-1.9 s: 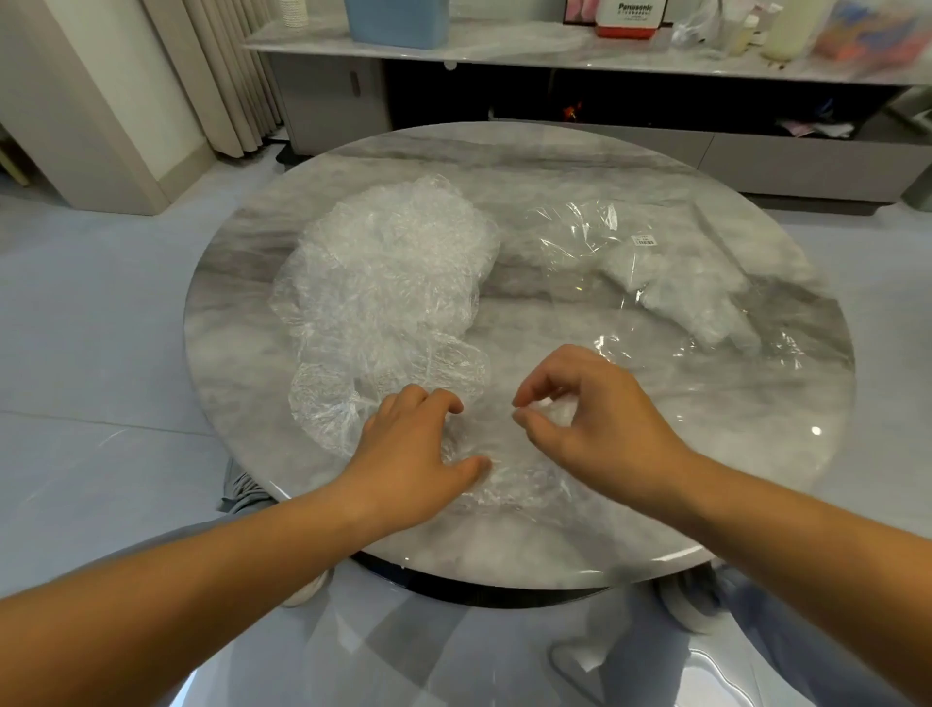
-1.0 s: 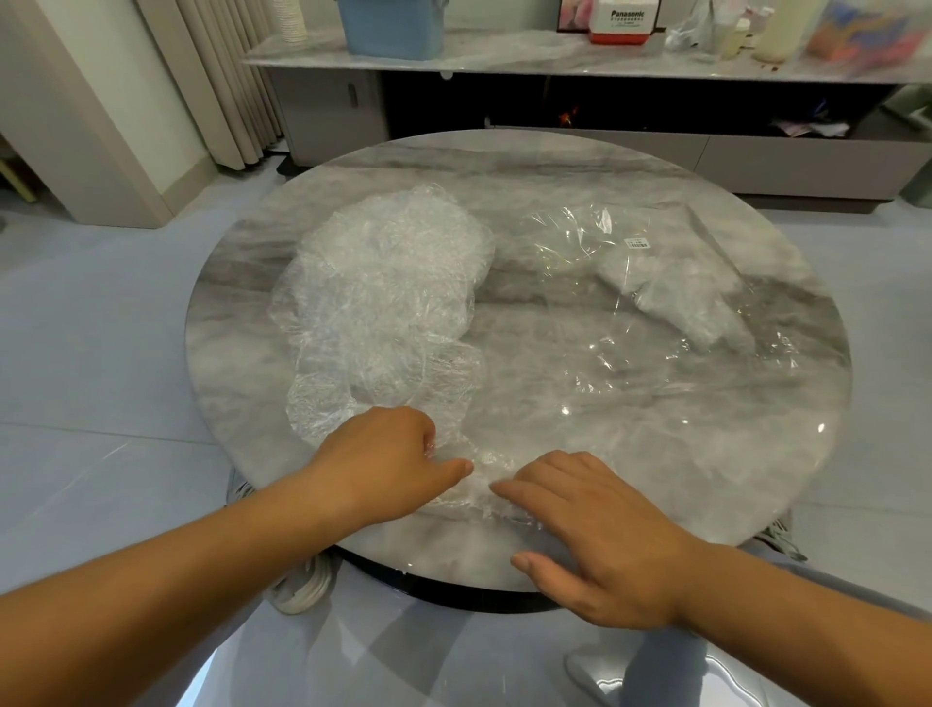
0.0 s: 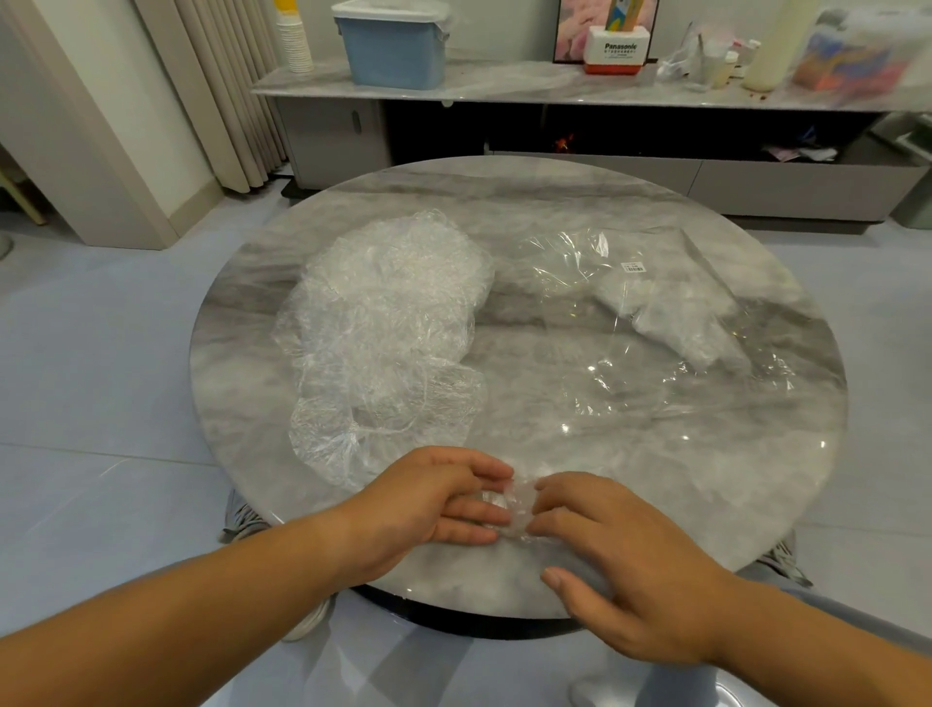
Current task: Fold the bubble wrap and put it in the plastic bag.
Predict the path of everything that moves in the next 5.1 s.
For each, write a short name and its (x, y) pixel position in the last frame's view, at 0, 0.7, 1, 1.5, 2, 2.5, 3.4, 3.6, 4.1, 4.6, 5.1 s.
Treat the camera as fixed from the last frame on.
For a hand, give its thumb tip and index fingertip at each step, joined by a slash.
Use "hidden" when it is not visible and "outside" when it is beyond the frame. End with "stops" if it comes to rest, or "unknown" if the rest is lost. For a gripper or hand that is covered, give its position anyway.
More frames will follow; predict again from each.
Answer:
clear crinkled plastic wrap: (514, 504) (538, 501) (540, 514) (572, 466) (554, 500) (537, 514) (707, 352) (761, 337) (766, 385) (739, 331) (719, 322)
clear plastic bag with label: (655, 313) (655, 313) (655, 313) (655, 313) (655, 313) (655, 313) (655, 313) (655, 313) (653, 323) (637, 319) (634, 316)
left hand: (471, 486)/(508, 481) (530, 469)/(517, 441) (554, 491)/(537, 456) (544, 457)/(540, 449) (540, 482)/(549, 453) (556, 465)/(546, 479) (646, 346)/(646, 308) (679, 379)/(676, 390) (694, 415)/(660, 355) (694, 434)/(665, 362) (672, 443)/(654, 372)
right hand: (546, 567)/(528, 529) (558, 579)/(543, 551) (578, 579)/(549, 533) (628, 435)/(585, 443) (585, 475)/(550, 468) (549, 590)/(525, 504) (737, 322)/(685, 360) (796, 306)/(730, 350) (774, 342)/(725, 400) (787, 298)/(697, 351) (782, 315)/(713, 347)

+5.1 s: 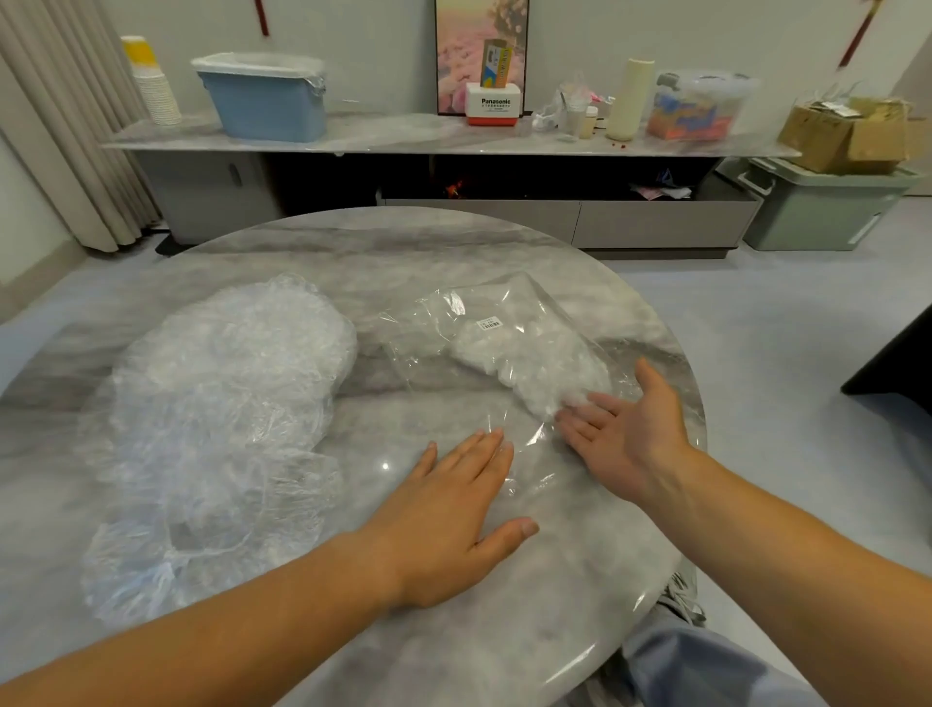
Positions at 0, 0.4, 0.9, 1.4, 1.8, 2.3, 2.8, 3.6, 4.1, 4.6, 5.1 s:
clear crinkled plastic wrap: (208, 525) (208, 525) (208, 525) (208, 525) (206, 546) (287, 554) (313, 536) (335, 542) (325, 583) (332, 566) (342, 569)
left hand: (528, 523)/(513, 438) (515, 533)/(503, 447) (506, 534)/(499, 453) (379, 559)/(377, 528) (218, 628)/(214, 619) outside/(334, 659) (265, 672)/(284, 599) (294, 556)/(282, 569) (291, 571)/(239, 551) (313, 582)/(286, 498) (321, 576)/(291, 504)
right hand: (629, 365)/(579, 398) (644, 388)/(626, 415) (622, 371)/(599, 404) (475, 438)/(463, 470) (260, 653)/(270, 624) (340, 674)/(354, 670) (349, 653)/(348, 617) (341, 589)/(347, 605) (341, 651)/(360, 634) (333, 598)/(335, 555) (317, 505)/(309, 526)

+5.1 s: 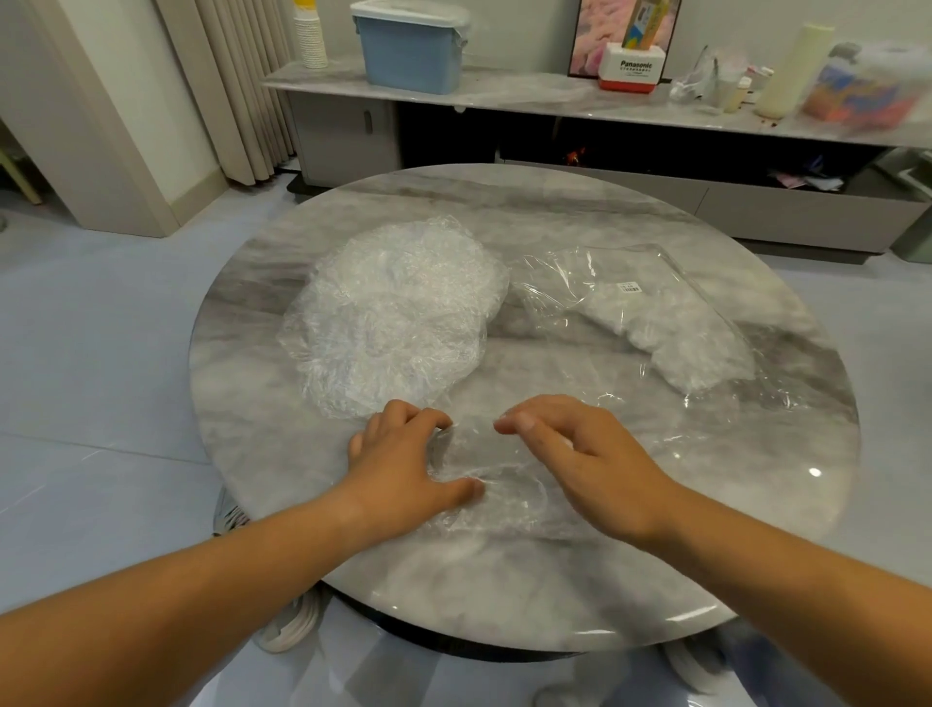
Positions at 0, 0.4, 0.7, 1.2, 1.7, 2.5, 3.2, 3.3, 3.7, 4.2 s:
clear crinkled plastic wrap: (498, 481) (477, 505) (474, 512) (473, 517) (454, 504) (506, 514) (521, 497) (522, 501) (527, 513) (518, 473)
left hand: (488, 480)/(456, 418) (484, 527)/(462, 451) (467, 487)/(427, 476) (458, 472)/(387, 493) (460, 467)/(414, 473) (465, 430)/(493, 476) (500, 448)/(482, 438) (523, 470)/(502, 444) (529, 507)/(506, 484) (513, 474)/(507, 461)
right hand: (515, 414)/(495, 433) (508, 576)/(483, 528) (508, 583)/(490, 549) (513, 572)/(499, 541) (494, 554)/(473, 537) (530, 567)/(512, 546) (546, 582)/(532, 563) (549, 582)/(531, 558) (563, 549)/(545, 543) (553, 417)/(573, 377)

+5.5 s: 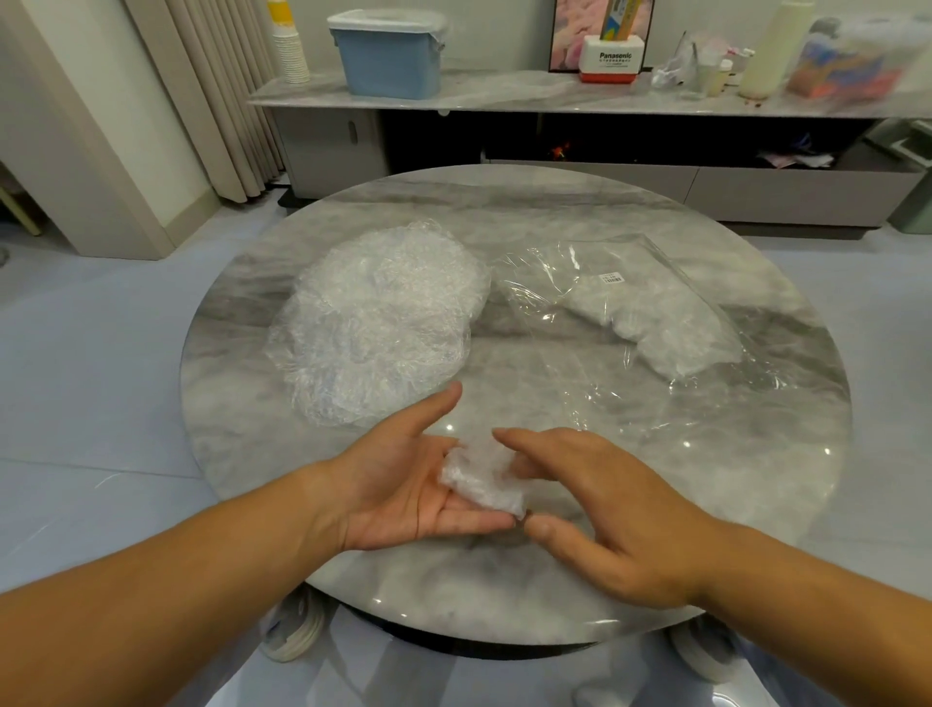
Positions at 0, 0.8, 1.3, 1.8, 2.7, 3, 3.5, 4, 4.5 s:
clear crinkled plastic wrap: (485, 478) (516, 436) (696, 339) (719, 414) (683, 355) (683, 351) (664, 344) stops
left hand: (476, 394)/(524, 461) (517, 452)/(523, 409) (638, 369)/(641, 384) (666, 460)/(637, 392) (667, 469)/(640, 392) (665, 473)/(642, 394) (648, 476)/(637, 434) (456, 407)/(446, 386) (413, 433)/(399, 412)
right hand: (522, 508)/(497, 429) (575, 415)/(529, 435) (768, 293)/(705, 343) (781, 347)/(717, 418) (746, 324)/(692, 366) (753, 322)/(672, 365) (756, 358)/(738, 388) (560, 393)/(547, 421) (462, 473)/(473, 459)

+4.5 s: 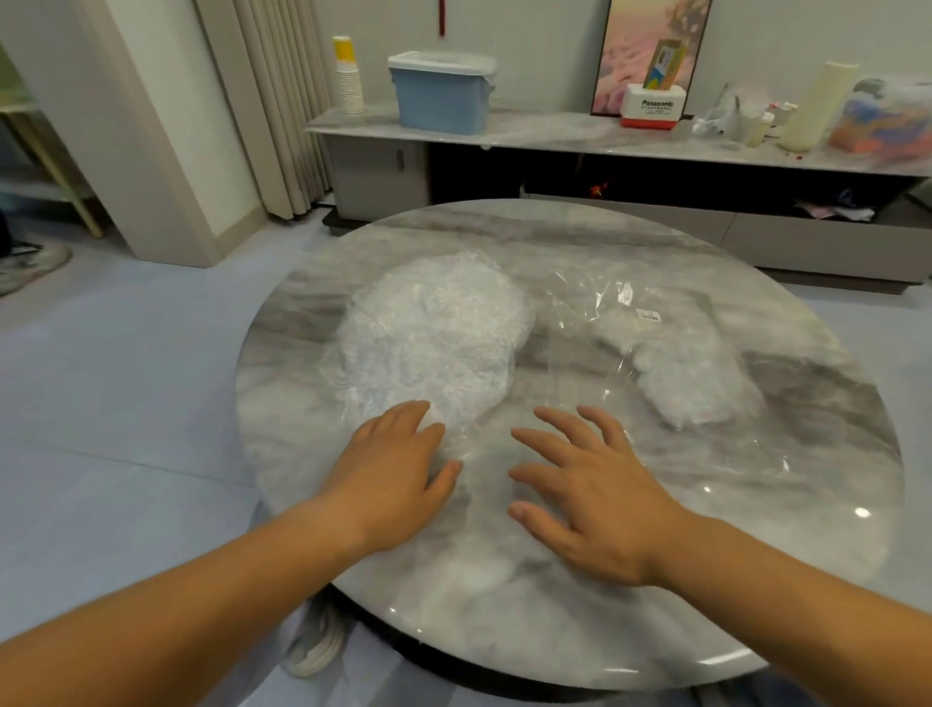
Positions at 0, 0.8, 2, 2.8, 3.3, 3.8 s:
clear crinkled plastic wrap: (422, 382) (422, 382) (427, 391) (455, 372) (534, 520) (545, 513)
left hand: (460, 459)/(445, 436) (470, 453)/(470, 419) (475, 441)/(473, 404) (460, 446)/(432, 362) (520, 607)/(514, 587) (510, 511)/(506, 524)
right hand: (510, 503)/(516, 489) (551, 478)/(557, 480) (542, 481)/(538, 476) (544, 325)/(518, 343) (622, 559)/(615, 568) (596, 579)/(561, 550)

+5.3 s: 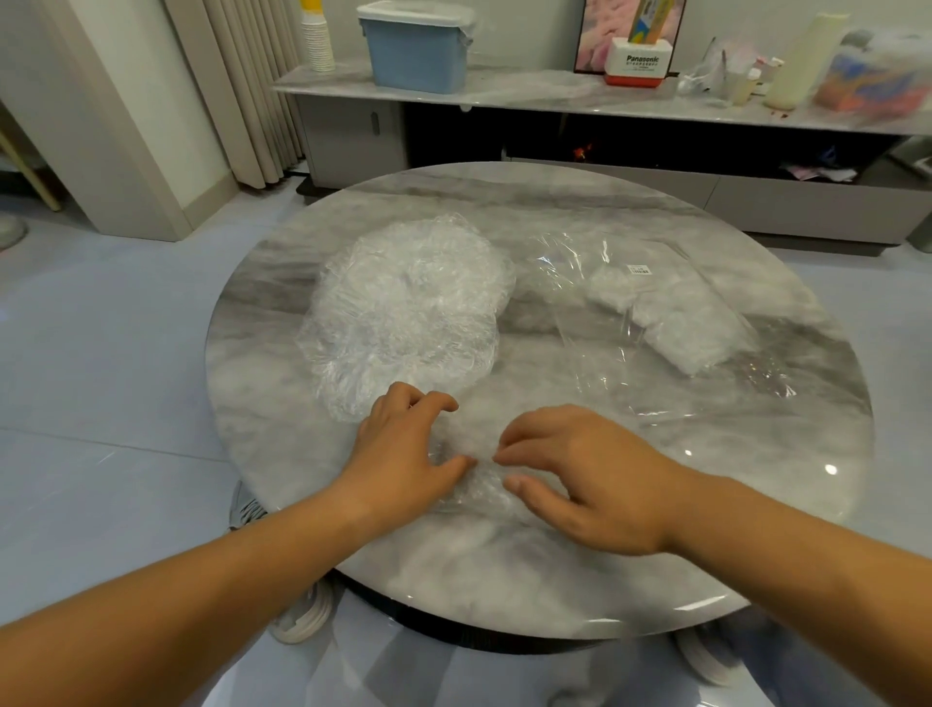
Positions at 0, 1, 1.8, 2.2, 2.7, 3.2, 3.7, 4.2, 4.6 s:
clear crinkled plastic wrap: (481, 469) (505, 507) (469, 494) (509, 493) (525, 486) (524, 503) (540, 496) (548, 505) (541, 513)
left hand: (475, 453)/(460, 400) (467, 490)/(419, 493) (472, 470)/(443, 467) (502, 439)/(504, 466) (498, 454)/(517, 454) (541, 468)/(515, 436) (541, 476)/(529, 460) (546, 500)/(540, 470) (520, 501)/(533, 472)
right hand: (507, 474)/(492, 469) (533, 610)/(516, 567) (499, 574)/(479, 525) (518, 597)/(494, 535) (542, 583)/(519, 531) (555, 579)/(536, 542) (609, 484)/(578, 471) (603, 430)/(558, 461) (593, 504)/(554, 476)

